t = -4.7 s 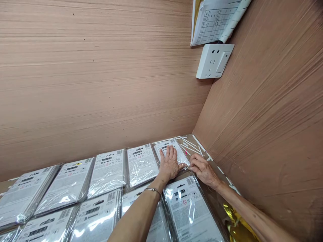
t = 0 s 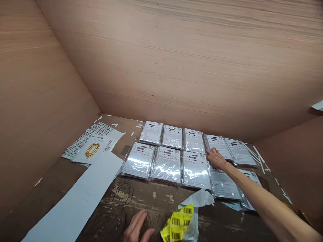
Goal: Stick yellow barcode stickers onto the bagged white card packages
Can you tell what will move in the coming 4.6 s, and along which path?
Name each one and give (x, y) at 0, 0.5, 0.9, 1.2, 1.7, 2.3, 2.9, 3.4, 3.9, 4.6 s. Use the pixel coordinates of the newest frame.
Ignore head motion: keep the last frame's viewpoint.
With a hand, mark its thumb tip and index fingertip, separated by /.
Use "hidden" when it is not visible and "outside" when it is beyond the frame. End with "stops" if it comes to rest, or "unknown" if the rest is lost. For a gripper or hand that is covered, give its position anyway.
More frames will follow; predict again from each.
strip of yellow barcode stickers on white backing: (183, 219) (189, 222) (186, 230) (184, 232) (176, 222) (183, 202) outside (162, 231) (165, 224) (152, 233)
left hand: (148, 227)/(149, 212) (191, 236)/(177, 205) (189, 228)/(184, 214) (184, 218)/(177, 209) (174, 226)/(168, 197) (146, 208)/(152, 186) outside/(197, 228) (152, 212)/(158, 209) (143, 223)/(151, 214) (143, 221)/(145, 212)
right hand: (211, 155)/(208, 157) (223, 221)/(217, 207) (203, 227)/(197, 219) outside/(197, 217) (208, 219)/(200, 203) (211, 214)/(211, 220) (195, 226)/(186, 223) (171, 221)/(177, 225) (178, 225)/(183, 230) (166, 230)/(167, 219)

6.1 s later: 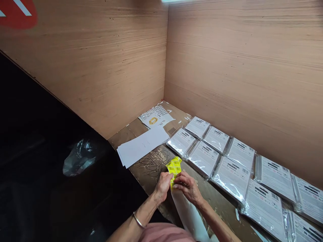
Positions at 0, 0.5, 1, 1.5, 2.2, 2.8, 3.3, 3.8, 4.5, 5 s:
yellow barcode sticker: hidden hidden (185, 166) (178, 143) stops
left hand: (176, 174)/(179, 178) (176, 175)/(178, 180) (171, 174)/(174, 179) (168, 174)/(168, 178) (168, 173)/(172, 175) (169, 173)/(173, 172) (174, 177)/(175, 174) (175, 178)/(177, 175) (171, 178)/(172, 177) (173, 177)/(173, 176)
right hand: (174, 185)/(174, 184) (173, 185)/(176, 187) (186, 165)/(190, 167) (178, 141)/(181, 141) (177, 141)/(180, 142) (180, 180)/(180, 171) (177, 183)/(174, 181) (175, 184)/(179, 186) (204, 157)/(207, 159) (203, 156)/(207, 155)

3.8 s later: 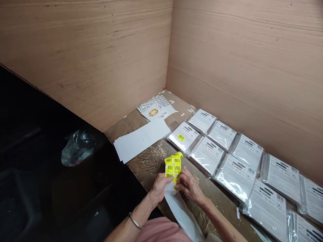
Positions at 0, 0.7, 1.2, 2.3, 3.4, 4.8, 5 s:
left hand: (176, 178)/(179, 174) (172, 177)/(172, 175) (173, 176)/(173, 174) (173, 170)/(173, 171) (173, 171)/(173, 175) (171, 173)/(168, 177) (171, 174)/(167, 177)
right hand: (176, 184)/(180, 186) (209, 156)/(212, 158) (207, 154)/(211, 153) (173, 179)/(170, 175) (168, 181)/(170, 182) (169, 183)/(166, 183) (168, 184)/(168, 186)

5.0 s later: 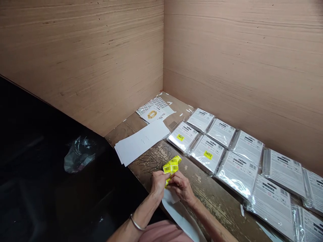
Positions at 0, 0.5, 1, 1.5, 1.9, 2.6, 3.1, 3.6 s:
strip of yellow barcode stickers on white backing: (171, 175) (171, 175) (174, 182) (176, 181) (176, 182) (173, 183) (172, 178) (174, 179)
yellow barcode sticker: hidden hidden hidden hidden hidden hidden (227, 202) (277, 207)
left hand: (172, 173)/(168, 177) (170, 172)/(166, 176) (173, 176)/(168, 178) (172, 173)/(170, 175) (175, 179)/(175, 175) (176, 182)/(175, 177) (174, 179)/(172, 175) (176, 183)/(174, 178)
right hand: (169, 184)/(169, 186) (170, 191)/(170, 196) (242, 173)/(246, 173) (235, 174)/(242, 170) (193, 179)/(193, 176) (179, 188)/(179, 189) (228, 201)/(232, 206) (275, 205)/(279, 208)

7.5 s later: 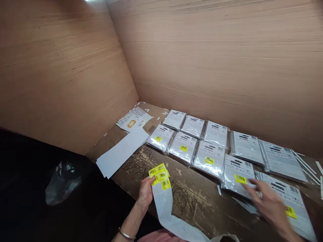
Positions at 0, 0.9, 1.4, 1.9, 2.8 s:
strip of yellow barcode stickers on white backing: (162, 188) (156, 189) (155, 189) (156, 189) (156, 177)
yellow barcode sticker: hidden (160, 188) (160, 191) (159, 188) (160, 175)
right hand: (243, 186)/(245, 183) (160, 185)/(160, 184) (159, 190)/(163, 187) (159, 191)/(162, 190) (161, 172)/(165, 171)

